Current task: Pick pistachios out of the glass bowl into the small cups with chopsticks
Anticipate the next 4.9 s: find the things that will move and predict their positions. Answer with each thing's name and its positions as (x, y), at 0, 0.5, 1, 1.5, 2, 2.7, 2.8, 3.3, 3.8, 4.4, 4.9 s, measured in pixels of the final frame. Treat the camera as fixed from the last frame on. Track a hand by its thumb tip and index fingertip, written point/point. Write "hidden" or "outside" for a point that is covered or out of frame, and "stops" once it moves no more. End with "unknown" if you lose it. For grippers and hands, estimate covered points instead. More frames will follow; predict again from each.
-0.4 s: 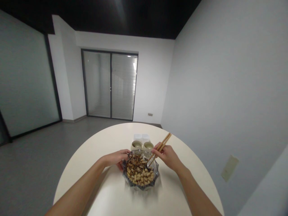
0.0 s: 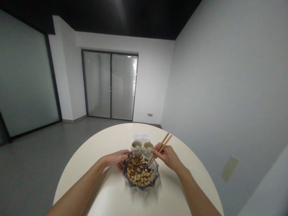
pair of wooden chopsticks: (159, 151) (165, 146) (155, 143) (162, 146) (160, 147) (160, 148) (160, 148) (158, 148) (163, 142) (156, 141) (163, 145)
right hand: (152, 150)/(152, 153) (156, 143)/(156, 145) (146, 141)/(146, 144) (155, 143)/(156, 145) (152, 146)/(153, 146) (153, 145)/(153, 147) (152, 145)/(153, 147) (152, 145)/(153, 147) (157, 138)/(157, 139) (148, 139)/(147, 141) (156, 142)/(157, 144)

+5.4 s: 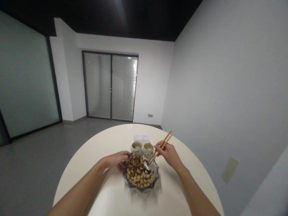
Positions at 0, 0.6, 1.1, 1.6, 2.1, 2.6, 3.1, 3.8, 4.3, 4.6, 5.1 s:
pair of wooden chopsticks: (161, 148) (161, 147) (162, 137) (162, 140) (160, 150) (159, 149) (159, 150) (160, 149) (158, 132) (152, 133) (158, 147)
right hand: (154, 145)/(155, 147) (154, 144)/(155, 146) (154, 133)/(155, 135) (152, 138)/(152, 141) (153, 147)/(154, 150) (152, 148)/(154, 151) (152, 148)/(154, 151) (153, 147)/(155, 150) (151, 131)/(152, 133) (145, 131)/(147, 134) (150, 146)/(151, 148)

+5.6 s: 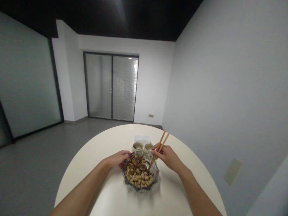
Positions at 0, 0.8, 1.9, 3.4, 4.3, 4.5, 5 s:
pair of wooden chopsticks: (158, 151) (158, 152) (154, 140) (162, 151) (161, 150) (162, 145) (155, 134)
right hand: (151, 152)/(151, 152) (150, 154)/(151, 156) (147, 138)/(147, 141) (155, 149)/(156, 152) (153, 150)/(155, 152) (155, 144)/(155, 147) (148, 133)/(148, 135)

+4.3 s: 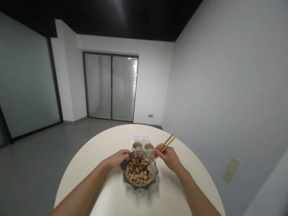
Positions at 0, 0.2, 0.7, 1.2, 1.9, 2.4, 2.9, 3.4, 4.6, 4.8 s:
pair of wooden chopsticks: (161, 150) (162, 145) (154, 134) (163, 147) (162, 150) (163, 151) (161, 151) stops
right hand: (153, 150)/(154, 152) (154, 144)/(155, 146) (147, 132)/(147, 135) (155, 144)/(156, 147) (155, 147)/(158, 151) (155, 149)/(156, 153) (152, 151)/(154, 154) (155, 150)/(156, 151) stops

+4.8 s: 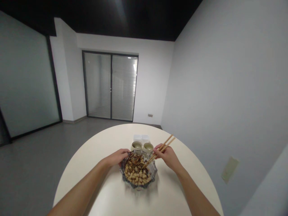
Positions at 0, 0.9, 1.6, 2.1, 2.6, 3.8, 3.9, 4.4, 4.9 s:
pair of wooden chopsticks: (159, 152) (160, 135) (164, 142) (160, 150) (159, 151) (158, 152) (159, 152) (159, 153) (163, 141)
right hand: (153, 149)/(154, 151) (154, 132)/(155, 134) (159, 139)/(159, 141) (152, 149)/(153, 152) (152, 150)/(153, 152) (152, 152)/(153, 153) (152, 152)/(154, 153) (151, 155)/(153, 156) (155, 140)/(156, 141)

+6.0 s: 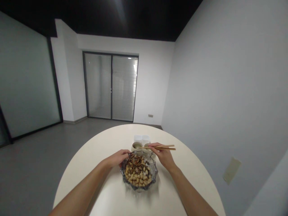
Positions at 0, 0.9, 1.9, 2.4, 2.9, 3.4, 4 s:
pair of wooden chopsticks: (159, 148) (161, 151) (164, 143) (154, 138) (162, 147) (159, 152) (160, 153)
right hand: (149, 146)/(148, 146) (153, 152)/(155, 154) (157, 141)/(158, 143) (147, 137)/(147, 139) (155, 145)/(155, 149) (152, 151)/(154, 153) (153, 150)/(156, 153)

